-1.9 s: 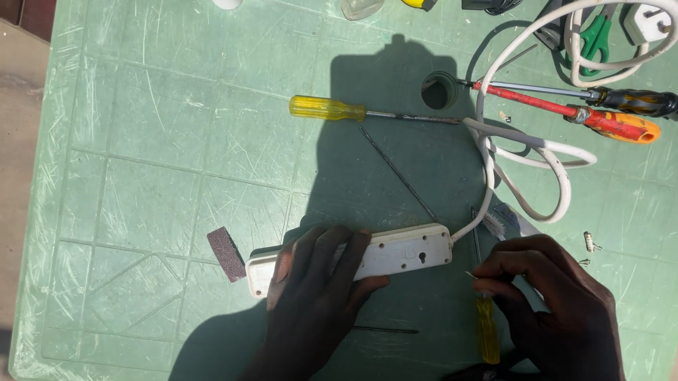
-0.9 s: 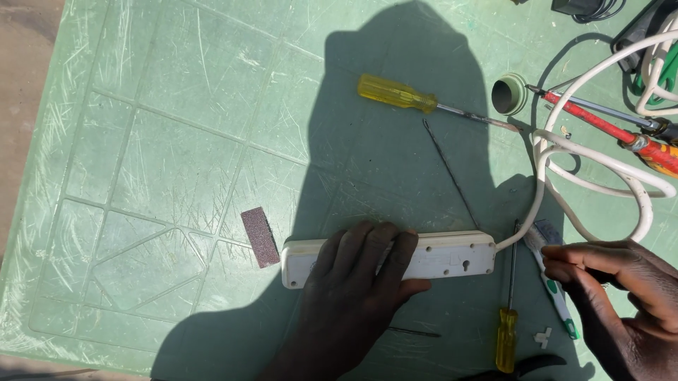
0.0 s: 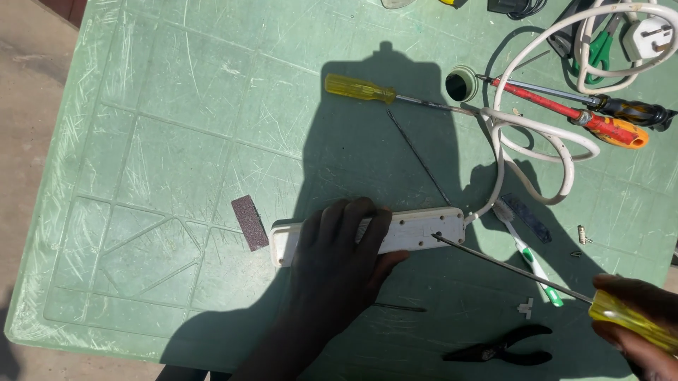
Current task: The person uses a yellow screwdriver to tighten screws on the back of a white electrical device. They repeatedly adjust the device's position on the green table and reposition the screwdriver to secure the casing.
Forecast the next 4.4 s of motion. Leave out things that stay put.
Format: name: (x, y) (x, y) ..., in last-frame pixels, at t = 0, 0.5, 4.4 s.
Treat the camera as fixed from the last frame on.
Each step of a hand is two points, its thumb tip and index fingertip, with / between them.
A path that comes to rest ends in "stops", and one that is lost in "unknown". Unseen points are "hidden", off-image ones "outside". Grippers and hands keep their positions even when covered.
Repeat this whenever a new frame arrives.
white power strip: (368, 237) (362, 233) (362, 193)
yellow screwdriver: (577, 297) (515, 248) (463, 212)
left hand: (408, 252)/(386, 214) (401, 247)/(377, 212) (407, 181)/(433, 197)
right hand: (603, 326)/(602, 282) (552, 282)/(532, 213) (543, 217)/(573, 185)

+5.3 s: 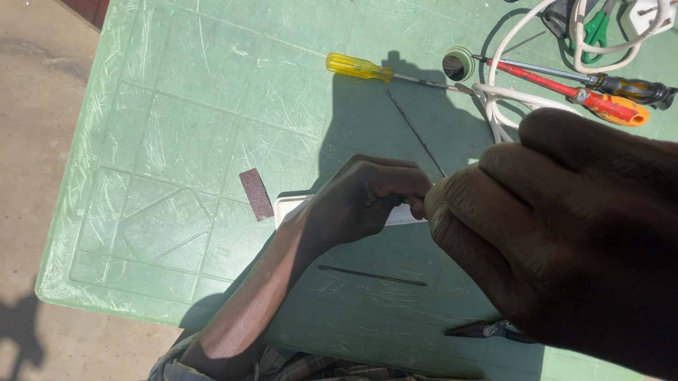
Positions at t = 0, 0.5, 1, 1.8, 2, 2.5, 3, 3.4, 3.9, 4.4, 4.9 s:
white power strip: (371, 207) (375, 208) (394, 199) (419, 218) (421, 213) (420, 214) (407, 217) (391, 224) (388, 219) (375, 217) (398, 225)
yellow screwdriver: hidden hidden (470, 204) (601, 297) (553, 286) (525, 284) (553, 308) stops
small metal screw: hidden hidden (618, 240) (618, 240) (618, 240) (618, 240) (618, 240) (618, 240) (618, 240) (609, 256) (615, 254)
left hand: (410, 190)/(428, 214) (410, 180)/(428, 206) (433, 189)/(457, 205) (420, 239)/(433, 185) (434, 232)/(429, 191) (412, 228)/(436, 192) (418, 224)/(428, 196) (401, 234)/(413, 215) (389, 225)/(399, 209) (393, 233)/(399, 204) (414, 229)/(440, 210)

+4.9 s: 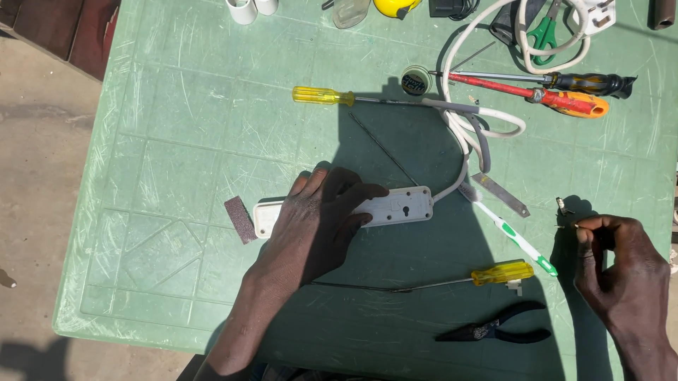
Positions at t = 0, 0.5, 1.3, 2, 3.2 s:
white power strip: (343, 212) (336, 215) (330, 214) (351, 211) (344, 222)
yellow screwdriver: (466, 279) (466, 279) (466, 279) (474, 280) (484, 223)
small metal screw: (576, 225) (400, 222) hidden hidden hidden
left hand: (361, 215)/(380, 193) (372, 226)/(372, 197) (368, 223)/(367, 199) (383, 223)/(386, 191) (377, 237)/(375, 205)
right hand: (584, 236)/(588, 226) (413, 228)/(404, 222) (387, 232)/(373, 211) (505, 286)/(490, 267) (523, 255)/(503, 213)

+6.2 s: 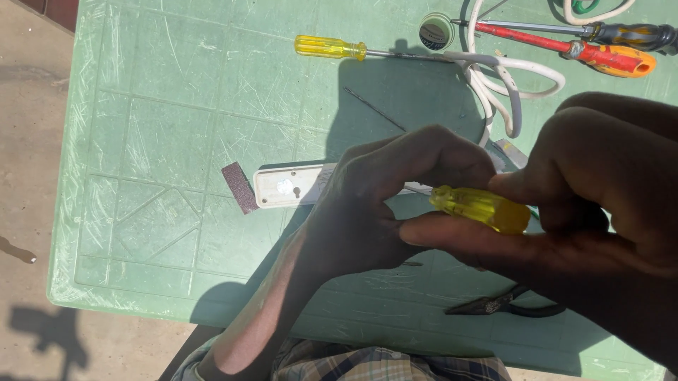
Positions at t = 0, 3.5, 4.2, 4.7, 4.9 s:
white power strip: (355, 182) (330, 186) (325, 205) (323, 199) (345, 206)
left hand: (472, 199)/(479, 181) (408, 212)/(437, 184) (404, 212)/(415, 219) (411, 215)/(419, 223) (435, 227)/(442, 227)

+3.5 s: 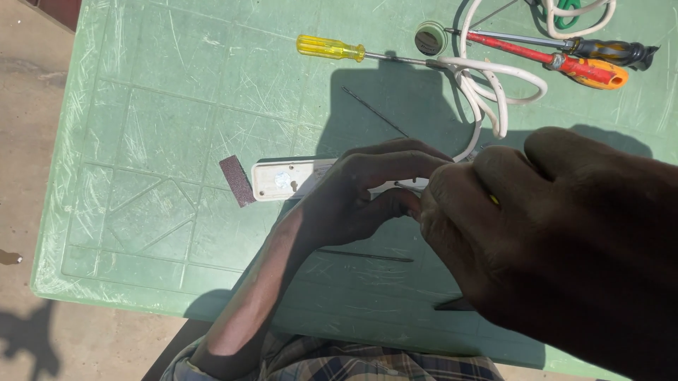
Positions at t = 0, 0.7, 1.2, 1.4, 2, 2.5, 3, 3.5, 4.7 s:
white power strip: (352, 178) (343, 198) (340, 193) (359, 201) (333, 199) (351, 218) (419, 202) (422, 198) (428, 197)
yellow screwdriver: hidden hidden hidden (502, 247) hidden hidden (602, 299) (489, 263) (497, 259)
left hand: (430, 204)/(457, 179) (421, 207)/(432, 214) (428, 210)/(436, 218) (449, 224)/(459, 221) (420, 214)/(432, 219) (427, 224)/(442, 229) (436, 229)/(449, 192) (428, 209)/(435, 176) (440, 212)/(430, 170)

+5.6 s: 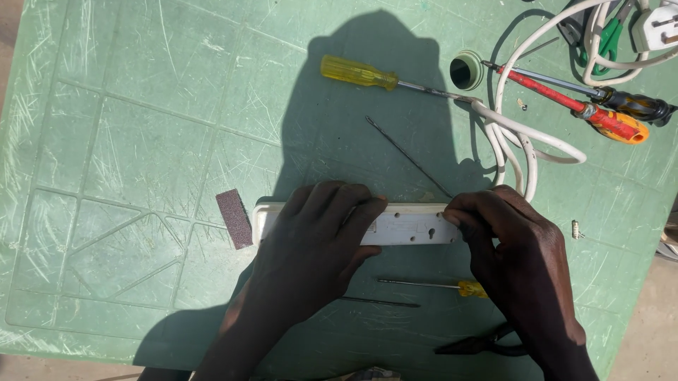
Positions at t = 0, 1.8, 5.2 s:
white power strip: (358, 224) (366, 222) (427, 254)
yellow screwdriver: (450, 287) (589, 233) hidden
left hand: (379, 251)/(379, 203) (431, 252)/(447, 204) (575, 335)/(605, 249)
right hand: (461, 215)/(451, 216) (670, 265)/outside unknown

